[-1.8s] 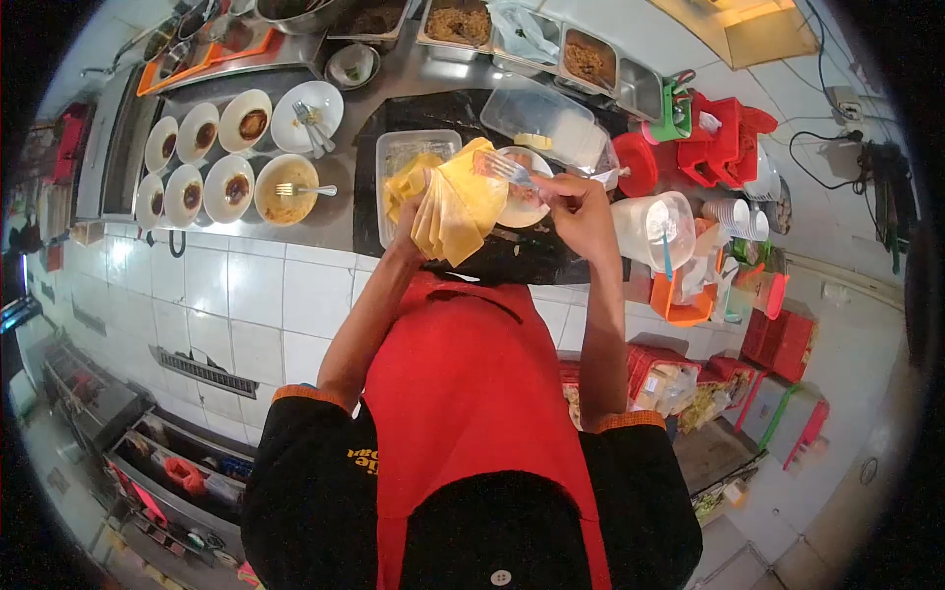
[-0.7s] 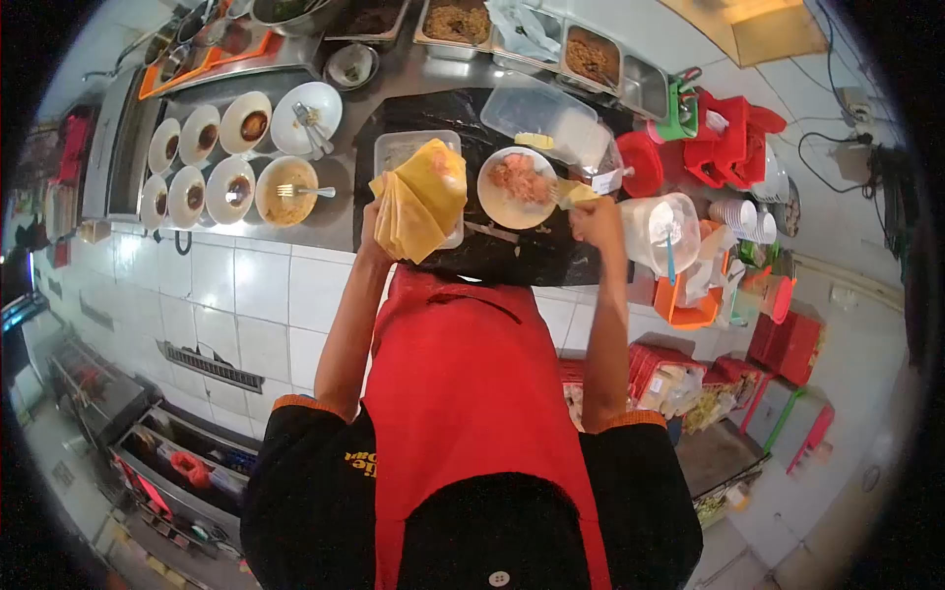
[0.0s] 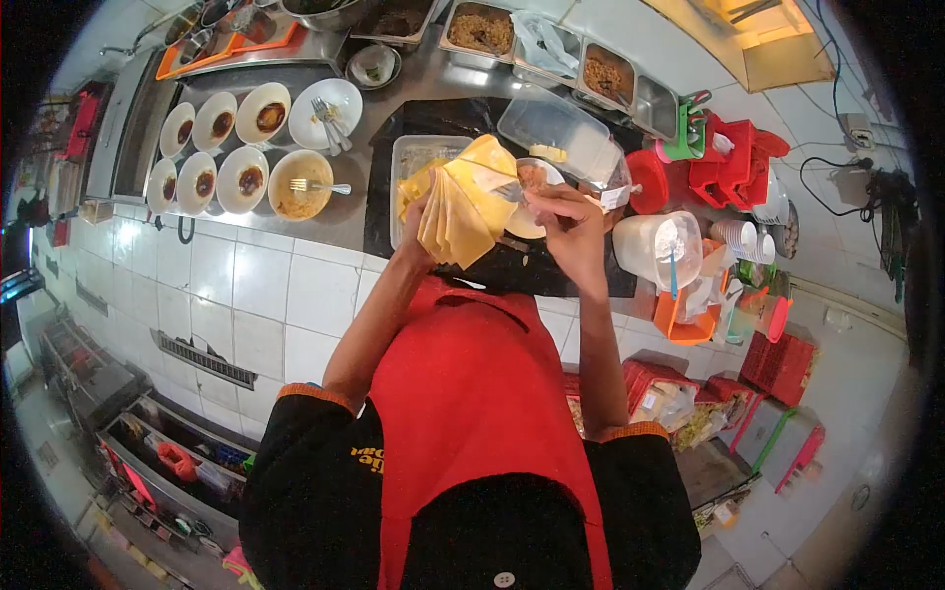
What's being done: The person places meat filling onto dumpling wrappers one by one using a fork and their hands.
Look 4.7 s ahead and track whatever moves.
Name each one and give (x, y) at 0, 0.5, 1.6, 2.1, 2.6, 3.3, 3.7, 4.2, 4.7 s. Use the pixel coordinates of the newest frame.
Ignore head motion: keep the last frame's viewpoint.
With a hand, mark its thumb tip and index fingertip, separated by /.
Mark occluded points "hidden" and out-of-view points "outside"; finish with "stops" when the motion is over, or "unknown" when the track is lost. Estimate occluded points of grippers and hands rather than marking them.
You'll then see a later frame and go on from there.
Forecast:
stack of yellow dumpling wrappers: (468, 202) (485, 220) (409, 207) (417, 207) (445, 220) (468, 219) (453, 204) (469, 204) (403, 201)
metal fork: (529, 198) (526, 206) (529, 197) (528, 202) (525, 211) (540, 205) (526, 207) (490, 232) (536, 203)
left hand: (427, 175)/(469, 178) (465, 195)/(496, 214) (390, 218)/(396, 188) (375, 197)/(408, 184) (412, 196)/(444, 201) (436, 196)/(468, 206) (408, 191)/(453, 180) (442, 199)/(473, 201) (371, 205)/(390, 184)
right hand: (542, 212)/(528, 194) (515, 218)/(527, 209) (535, 213)/(542, 205) (533, 213)/(536, 211) (545, 236)/(532, 221) (567, 221)/(547, 202) (547, 223)/(534, 210) (490, 233)/(497, 218) (542, 210)/(541, 201)

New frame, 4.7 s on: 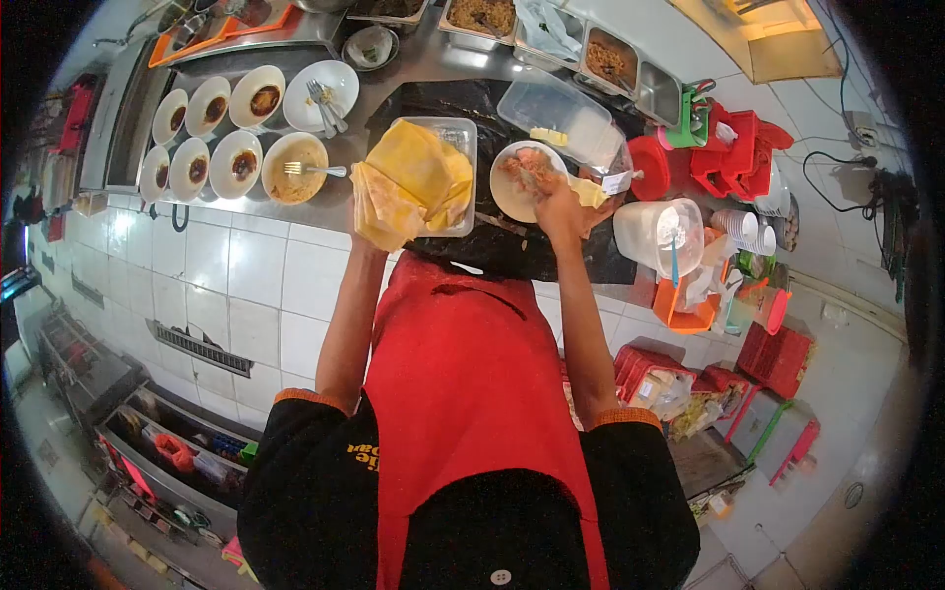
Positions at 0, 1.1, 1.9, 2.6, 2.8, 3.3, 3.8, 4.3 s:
stack of yellow dumpling wrappers: (400, 183) (429, 196) (475, 198) (484, 200) (472, 181) (403, 182) (412, 186) (423, 187)
metal fork: (536, 186) (534, 184) (545, 180) (526, 182) (496, 198) (528, 180) (528, 182) (551, 190)
left hand: (366, 187)/(386, 165) (390, 178)/(422, 176) (438, 169)/(477, 180) (439, 167)/(477, 182) (436, 158)/(481, 173) (416, 199)/(389, 167) (392, 189)/(406, 174) (374, 177)/(398, 165)
right hand: (542, 194)/(542, 185) (556, 211)/(543, 194) (575, 204)/(554, 180) (531, 192)/(536, 176) (494, 202)/(497, 188) (542, 193)/(541, 186) (536, 195)/(540, 190) (561, 196)/(557, 187)

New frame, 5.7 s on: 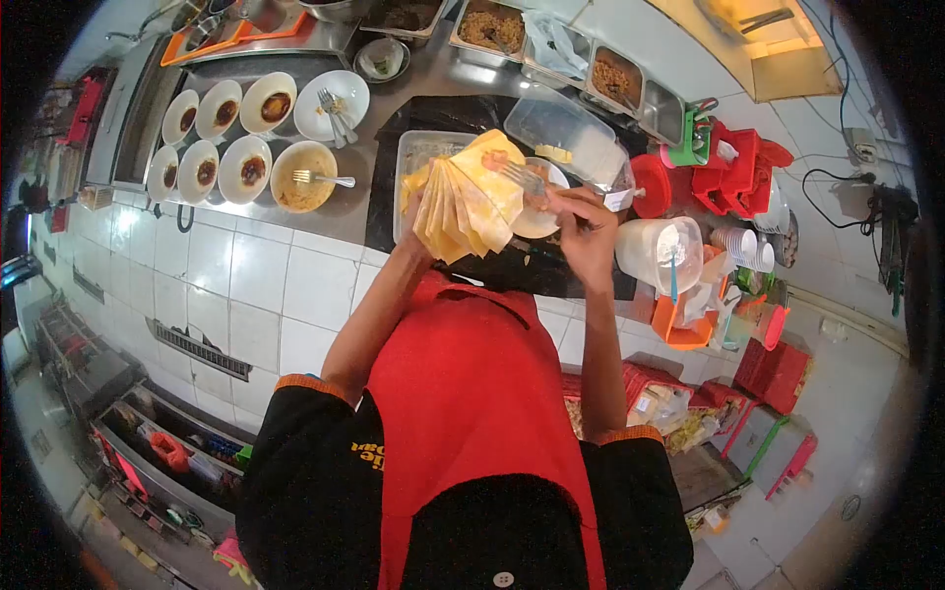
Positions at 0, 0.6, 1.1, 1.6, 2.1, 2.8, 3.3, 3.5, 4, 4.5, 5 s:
stack of yellow dumpling wrappers: (468, 196) (470, 199) (483, 203) (450, 185) (435, 201) (432, 201) (493, 216) (481, 196) (491, 194) (476, 179) (484, 193)
metal fork: (537, 184) (539, 179) (546, 178) (551, 213) (568, 215) (565, 220) (563, 196) (581, 212) (575, 184) (588, 203) (519, 225)
left hand: (419, 169)/(464, 170) (429, 179)/(469, 178) (440, 183)/(470, 185) (441, 192)/(430, 175) (401, 195)/(425, 189) (390, 181)/(421, 182) (447, 178)/(488, 187) (431, 171)/(472, 177) (459, 172)/(485, 169) (429, 156)/(470, 149) (468, 181)/(490, 182)
right hand: (565, 210)/(553, 191) (576, 209)/(549, 188) (551, 208)/(553, 187) (556, 238)/(545, 223) (581, 229)/(581, 231) (589, 235)/(576, 222) (582, 216)/(570, 197) (599, 220)/(590, 205) (603, 209)/(583, 191) (607, 216)/(598, 194) (531, 240)/(531, 217)

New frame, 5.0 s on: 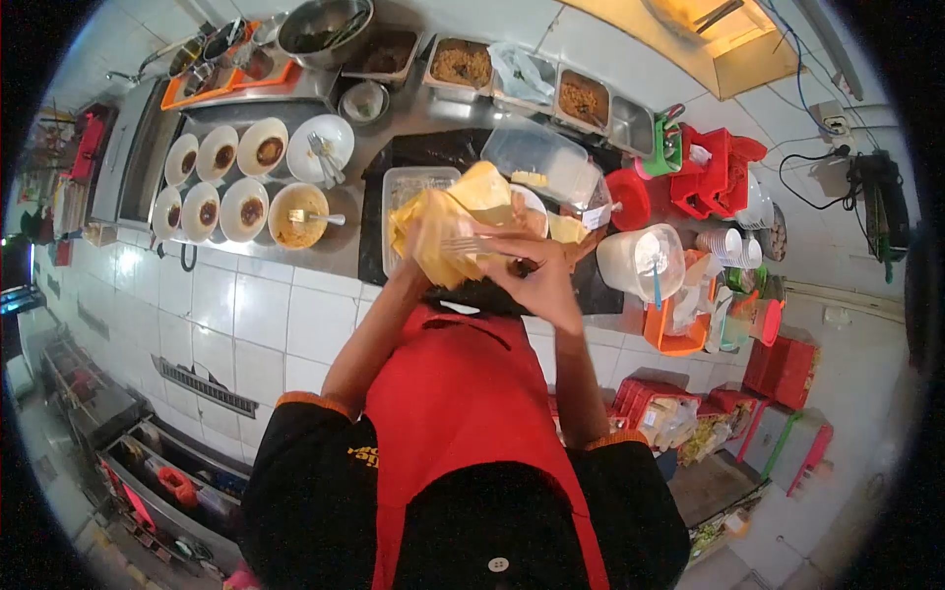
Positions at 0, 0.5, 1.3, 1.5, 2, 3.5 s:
stack of yellow dumpling wrappers: (459, 221) (413, 232) (423, 242) (431, 247) (447, 231) (461, 240)
metal fork: (484, 245) (549, 239) (544, 246) (535, 244) (540, 221) (531, 245)
left hand: (443, 211)/(465, 211) (405, 235)/(404, 222) (389, 231)/(412, 224) (399, 235)/(421, 227) (408, 223)/(428, 207) (425, 221)/(451, 211)
right hand: (497, 257)/(494, 236) (564, 244)/(568, 243) (559, 252)/(562, 246) (552, 258)/(542, 250) (553, 241)/(543, 225) (561, 259)/(545, 248)

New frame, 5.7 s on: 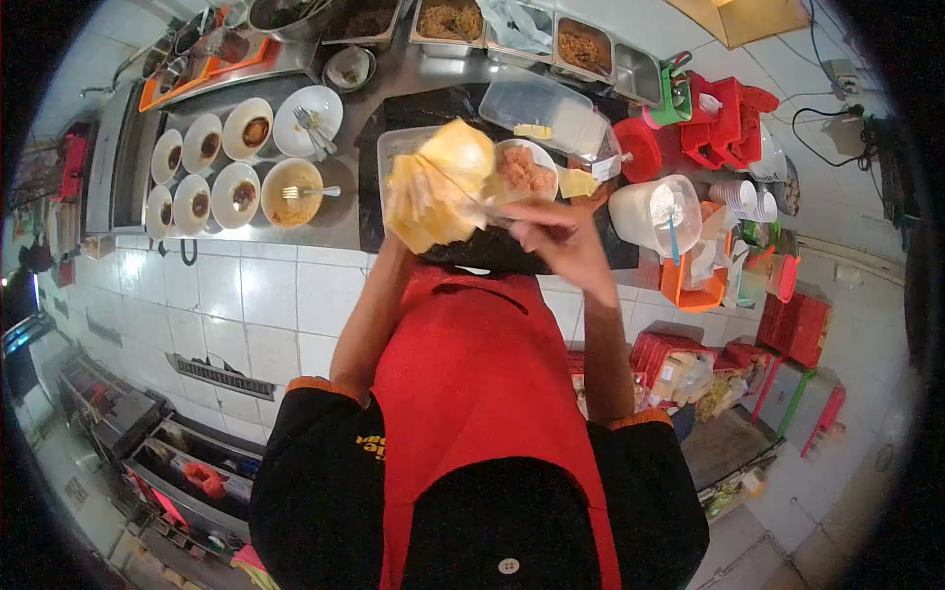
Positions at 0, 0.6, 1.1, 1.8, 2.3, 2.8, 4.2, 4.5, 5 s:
stack of yellow dumpling wrappers: (440, 184) (412, 197) (418, 198) (439, 206) (435, 193) (441, 197) (455, 190) (448, 177) (452, 196)
metal fork: (493, 212) (557, 190) (554, 189) (536, 176) (535, 185) (509, 178) (515, 164) (459, 220) (484, 171)
left hand: (429, 194)/(421, 171) (423, 200)/(388, 183) (378, 195)/(405, 182) (390, 189)/(423, 177) (384, 182)/(420, 169) (385, 179)/(429, 165) (393, 164)/(451, 158) (399, 169)/(442, 162) (410, 172)/(449, 164)
right hand: (526, 223)/(514, 205) (570, 204)/(574, 202) (565, 204)/(565, 203) (558, 204)/(545, 189) (564, 201)/(550, 186) (547, 197)/(516, 176) (500, 182)/(509, 161) (489, 226)/(477, 200) (487, 201)/(496, 184)

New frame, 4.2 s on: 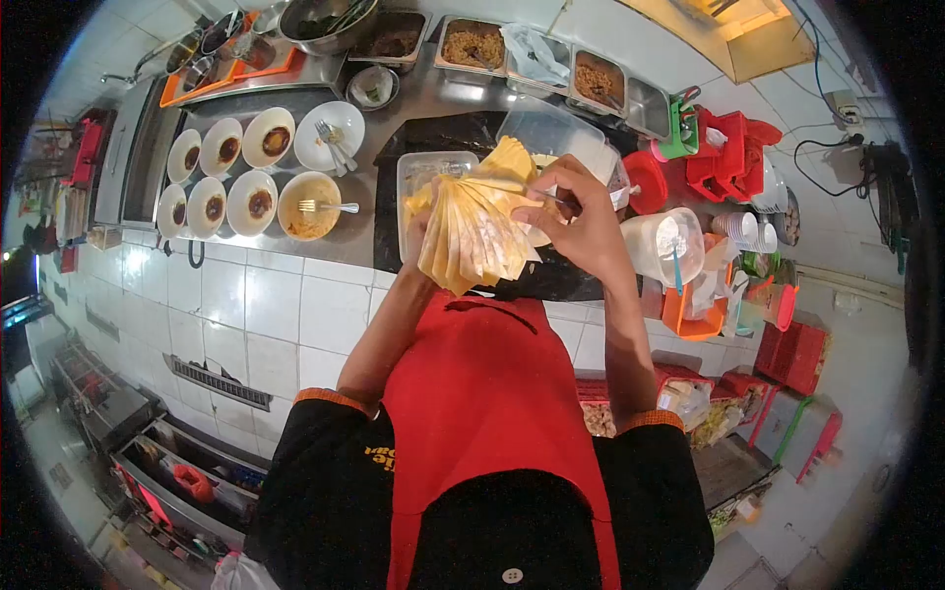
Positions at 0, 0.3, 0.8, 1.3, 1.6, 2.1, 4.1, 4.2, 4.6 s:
stack of yellow dumpling wrappers: (478, 215) (469, 203) (472, 221) (419, 203) (427, 213) (431, 216) (449, 205) (460, 211) (460, 214)
metal fork: (539, 195) (485, 244) (508, 199) (574, 216) (568, 216) (563, 224) (551, 206) (549, 201) (493, 237)
left hand: (422, 186)/(477, 184) (422, 191)/(464, 187) (434, 195)/(471, 190) (433, 214)/(401, 189) (443, 219)/(410, 195) (411, 221)/(430, 204) (454, 213)/(431, 196) (409, 198)/(451, 190) (419, 208)/(453, 199)
right hand: (525, 211)/(534, 191) (513, 252)/(503, 227) (509, 228)/(518, 213) (584, 230)/(585, 218) (584, 230)/(585, 231) (577, 237)/(579, 236) (573, 228)/(557, 209) (562, 230)/(554, 206) (505, 250)/(501, 232)

